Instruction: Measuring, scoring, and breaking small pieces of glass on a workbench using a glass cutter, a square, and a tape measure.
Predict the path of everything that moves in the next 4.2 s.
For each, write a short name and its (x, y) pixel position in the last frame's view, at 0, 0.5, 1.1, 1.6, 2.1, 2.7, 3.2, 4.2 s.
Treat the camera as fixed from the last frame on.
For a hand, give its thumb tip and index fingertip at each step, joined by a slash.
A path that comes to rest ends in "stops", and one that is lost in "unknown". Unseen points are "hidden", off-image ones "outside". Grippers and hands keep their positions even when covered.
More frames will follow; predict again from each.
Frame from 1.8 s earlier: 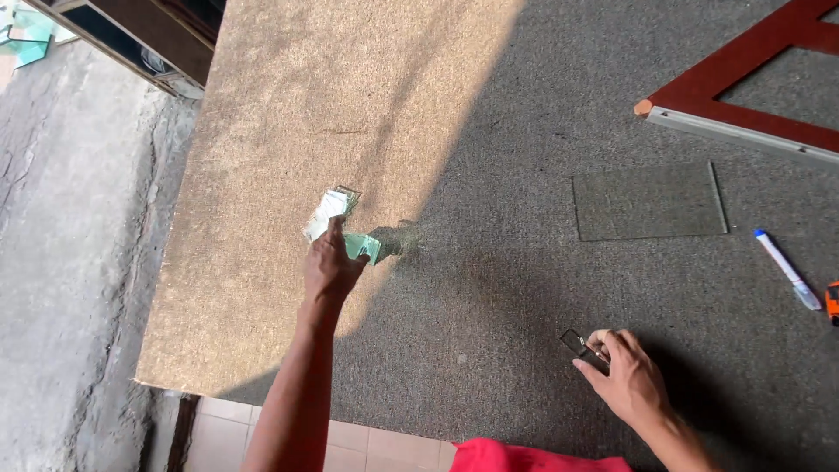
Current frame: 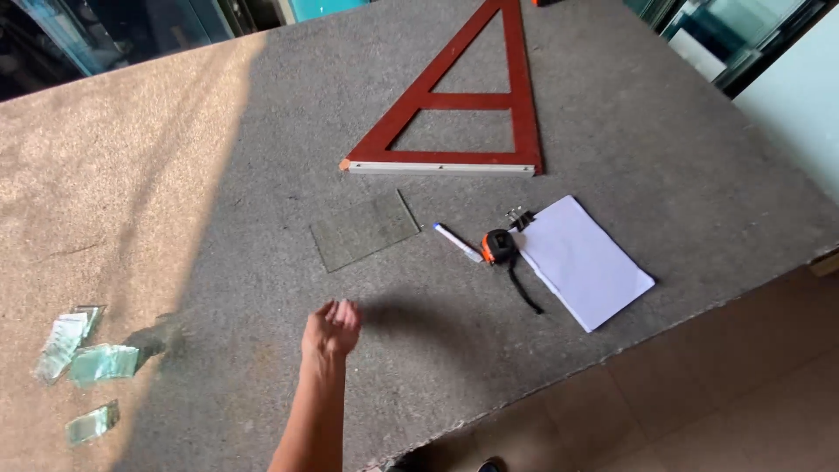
rectangular clear glass sheet: (366, 231) (366, 231) (394, 246) (421, 315) (412, 320) (402, 311) stops
orange and black tape measure: (498, 246) (498, 246) (498, 246) (498, 246) (498, 246) (497, 246) (454, 337) (348, 390)
white and blue marker pen: (458, 243) (458, 243) (458, 243) (458, 243) (438, 236) (514, 227) (457, 307) (514, 283)
brass-tipped glass cutter: hidden hidden (668, 362) (611, 191) (574, 181) stops
left hand: (331, 304)/(337, 306) (364, 234)/(377, 260) (373, 260)/(360, 260) (392, 328)/(397, 328) (400, 379)/(383, 377) (426, 350)/(408, 346) (428, 318)/(442, 304) (362, 382)/(347, 391)

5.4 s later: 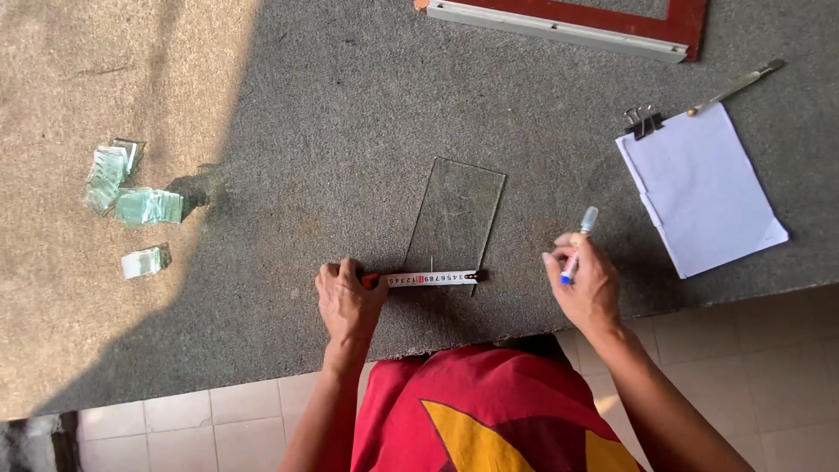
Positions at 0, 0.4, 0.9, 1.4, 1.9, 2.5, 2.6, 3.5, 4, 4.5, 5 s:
rectangular clear glass sheet: (454, 223) (454, 223) (454, 223) (454, 223) (454, 223) (454, 223) (454, 223) (472, 227) stops
orange and black tape measure: (363, 281) (378, 253) (342, 254) (342, 254) (342, 254) (342, 254) (342, 254) (342, 254) (340, 248) (436, 280) (323, 222)
white and blue marker pen: (578, 245) (528, 260) (555, 271) (554, 285) (530, 272) (527, 291) (530, 294) (636, 288) (597, 262) (490, 253) (565, 184)
left hand: (384, 284)/(361, 274) (399, 256)/(374, 248) (420, 234)/(400, 218) (510, 310)/(490, 337) (467, 297)/(468, 300) (476, 298)/(479, 311) (484, 299)/(486, 313) (457, 258)/(418, 254) (352, 234)/(328, 248) (455, 268)/(434, 262) (346, 217)/(303, 212)
right hand: (545, 256)/(558, 246) (507, 263)/(506, 254) (552, 259)/(534, 266) (536, 285)/(528, 302) (524, 286)/(507, 255) (510, 291)/(507, 298) (514, 294)/(513, 304) (602, 283)/(628, 287) (555, 289)/(585, 288) (456, 268)/(478, 267) (535, 195)/(551, 191)

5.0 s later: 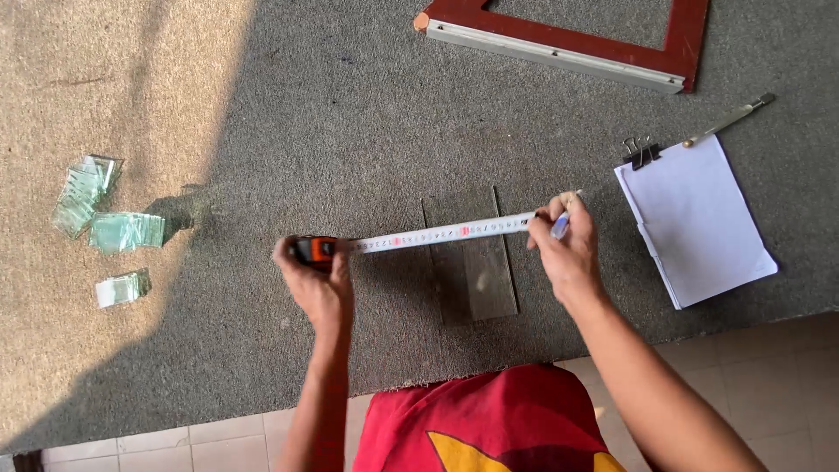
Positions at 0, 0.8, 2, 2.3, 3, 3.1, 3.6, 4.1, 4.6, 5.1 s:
orange and black tape measure: (315, 252) (335, 241) (333, 243) (333, 243) (333, 244) (333, 244) (333, 242) (334, 242) (334, 242) (339, 272)
white and blue marker pen: (565, 218) (527, 198) (524, 242) (514, 244) (512, 243) (512, 243) (483, 252) (480, 248) (505, 261) (579, 371)
left hand: (338, 244)/(293, 239) (356, 230)/(309, 227) (357, 229)/(306, 230) (357, 230)/(306, 230) (358, 229)/(308, 231) (358, 229)/(308, 231) (361, 229)/(309, 230) (361, 228)/(309, 229) (363, 230)/(309, 230) (366, 259)/(317, 263)
right hand: (534, 226)/(550, 224) (488, 206)/(506, 201) (489, 230)/(490, 222) (482, 227)/(481, 223) (480, 225)/(481, 222) (480, 225)/(481, 222) (453, 235)/(451, 236) (449, 231)/(447, 232) (469, 241)/(469, 236) (547, 336)/(547, 328)

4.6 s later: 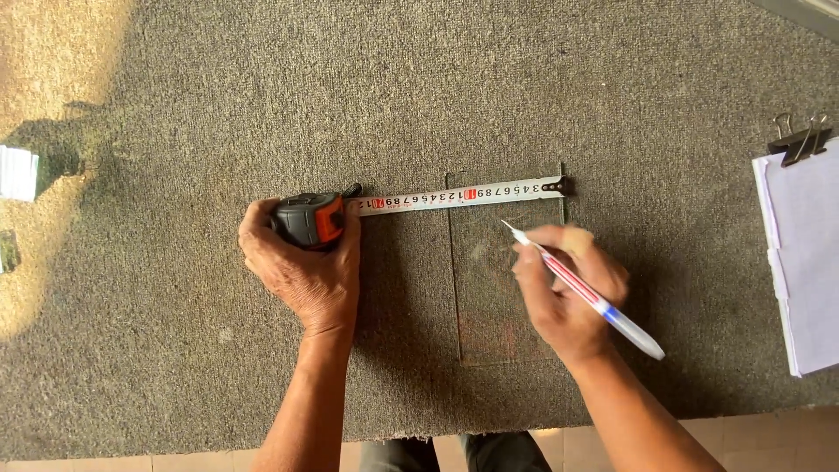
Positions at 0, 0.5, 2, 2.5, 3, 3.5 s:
orange and black tape measure: (309, 220) (313, 272) (327, 352) stops
white and blue marker pen: (585, 291) outside (589, 409) (573, 413) (538, 409) outside
left hand: (357, 204)/(269, 199) (358, 254)/(276, 255) (364, 328)/(291, 339) stops
right hand: (526, 247)/(526, 239) (631, 413)/(630, 399) (547, 363)/(548, 358) (524, 370)/(525, 366) (496, 367)/(500, 366) (560, 409)/(545, 387)

